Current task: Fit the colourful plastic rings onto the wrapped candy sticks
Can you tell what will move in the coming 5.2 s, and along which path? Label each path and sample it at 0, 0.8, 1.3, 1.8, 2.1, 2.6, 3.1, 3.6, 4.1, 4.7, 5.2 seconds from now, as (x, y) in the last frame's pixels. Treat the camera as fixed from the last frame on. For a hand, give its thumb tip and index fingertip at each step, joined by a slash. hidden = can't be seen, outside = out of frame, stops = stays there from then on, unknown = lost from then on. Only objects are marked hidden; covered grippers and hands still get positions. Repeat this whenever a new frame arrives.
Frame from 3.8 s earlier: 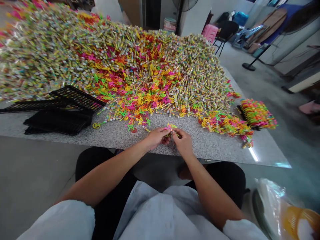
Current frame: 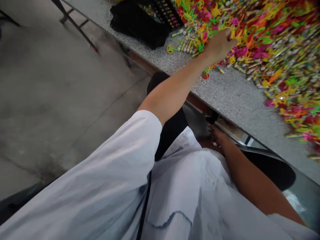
wrapped candy stick: hidden hidden (258, 88) (259, 78) (278, 82) (262, 85) (254, 89) (254, 90) (250, 90) (249, 91) (253, 91)
yellow and pink plastic rings: hidden hidden (247, 61) (255, 66) (252, 72) (253, 74) (248, 80) (248, 83) (246, 85) (240, 89) (243, 90)
left hand: (234, 39)/(230, 40) (238, 37)/(230, 43) (253, 60)/(245, 64) (260, 73)/(248, 74) (256, 74)/(245, 77) (257, 75)/(245, 78) (253, 81)/(242, 84) (251, 83)/(241, 87) (251, 88)/(237, 90) (257, 81)/(247, 85) (259, 84)/(250, 87)

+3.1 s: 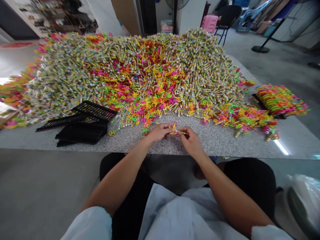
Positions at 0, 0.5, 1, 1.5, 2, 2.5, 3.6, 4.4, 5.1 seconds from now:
yellow and pink plastic rings: (174, 129) (175, 130) (174, 133) (173, 138) (175, 138) hidden hidden hidden hidden
wrapped candy stick: hidden hidden hidden hidden hidden hidden (173, 128) (179, 128) (184, 122)
green and yellow plastic rings: hidden hidden hidden hidden hidden hidden (163, 125) (172, 127) (174, 126)
left hand: (176, 129)/(173, 132) (176, 131)/(174, 134) (177, 136)/(173, 138) (176, 131)/(176, 132) (179, 131)/(179, 132) (148, 120)/(147, 118) (163, 119)/(162, 116) (174, 129)/(172, 116) (177, 128)/(177, 127)

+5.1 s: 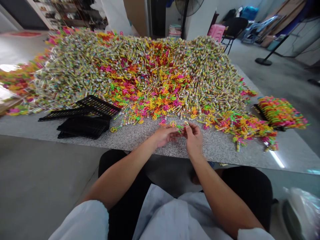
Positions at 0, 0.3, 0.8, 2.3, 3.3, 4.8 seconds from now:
wrapped candy stick: (187, 125) (182, 129) (188, 129) (185, 132) hidden hidden
pink and orange plastic rings: (163, 123) (163, 123) (163, 123) (163, 123) (164, 123) (177, 128)
left hand: (179, 130)/(179, 129) (176, 127)/(173, 126) (180, 129)/(177, 124) (182, 131)/(181, 132) (167, 123)/(163, 121) (180, 133)/(179, 122)
right hand: (188, 125)/(188, 123) (184, 130)/(184, 128) (186, 129)/(185, 126) (185, 132)/(183, 128) (224, 119)/(224, 117) (183, 134)/(182, 132)

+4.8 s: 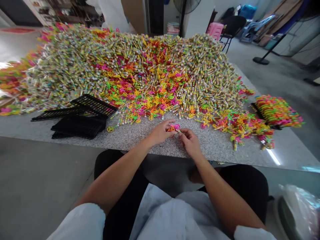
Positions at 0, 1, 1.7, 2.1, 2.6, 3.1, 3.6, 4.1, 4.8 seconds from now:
wrapped candy stick: hidden hidden hidden hidden hidden hidden hidden (163, 113) (176, 120)
left hand: (177, 133)/(177, 122) (176, 135)/(176, 121) (178, 135)/(176, 122) (175, 126)/(174, 123) (177, 128)/(176, 133) (179, 130)/(177, 136) (154, 116)/(151, 109) (152, 122)/(150, 111) (169, 128)/(169, 119)
right hand: (180, 133)/(179, 131) (179, 134)/(178, 133) (179, 135)/(178, 134) (180, 133)/(179, 132) (180, 132)/(178, 129) (181, 135)/(178, 132) (228, 115)/(225, 115) (162, 116)/(164, 115) (173, 119)/(174, 121)

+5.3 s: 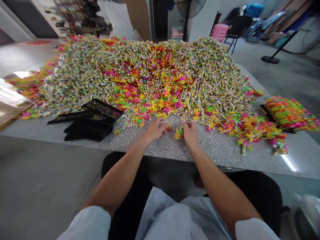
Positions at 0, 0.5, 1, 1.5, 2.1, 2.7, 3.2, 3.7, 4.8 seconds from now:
wrapped candy stick: (186, 123) (190, 127) (181, 132) (181, 132) (182, 136) (179, 141) (187, 138) hidden hidden
yellow and green plastic rings: (178, 133) (171, 126) (174, 129) (176, 130) (177, 137) (175, 144) (181, 137) hidden hidden
orange plastic rings: hidden hidden hidden hidden (165, 125) (165, 125) (165, 125) (168, 126) (172, 129)
left hand: (169, 123)/(168, 122) (171, 124)/(170, 126) (174, 127)/(171, 129) (176, 128)/(172, 131) (178, 135)/(176, 137) (179, 134)/(176, 141) (175, 128)/(171, 134) (170, 127)/(166, 124) (173, 128)/(171, 130)
right hand: (184, 121)/(185, 124) (189, 122)/(189, 126) (180, 130)/(181, 131) (181, 132)/(183, 132) (181, 137)/(180, 134) (180, 144)/(178, 141) (188, 138)/(187, 136) unknown

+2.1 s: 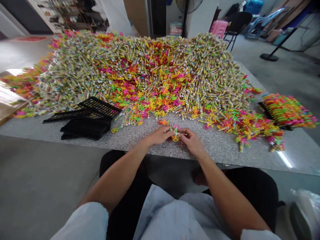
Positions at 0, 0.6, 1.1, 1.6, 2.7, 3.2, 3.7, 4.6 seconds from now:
yellow and green plastic rings: (175, 135) (173, 142) (179, 135) hidden hidden hidden hidden hidden
orange plastic rings: (163, 123) (163, 123) (163, 123) (166, 124) (170, 127) (170, 130) (171, 129) hidden
left hand: (177, 132)/(175, 135) (178, 132)/(174, 139) (174, 126)/(170, 132) (168, 125)/(165, 122) (171, 125)/(169, 128) (172, 126)/(168, 130) (173, 126)/(172, 129) (165, 122)/(164, 117)
right hand: (179, 135)/(178, 132) (178, 142)/(177, 139) (187, 136)/(185, 134) unknown

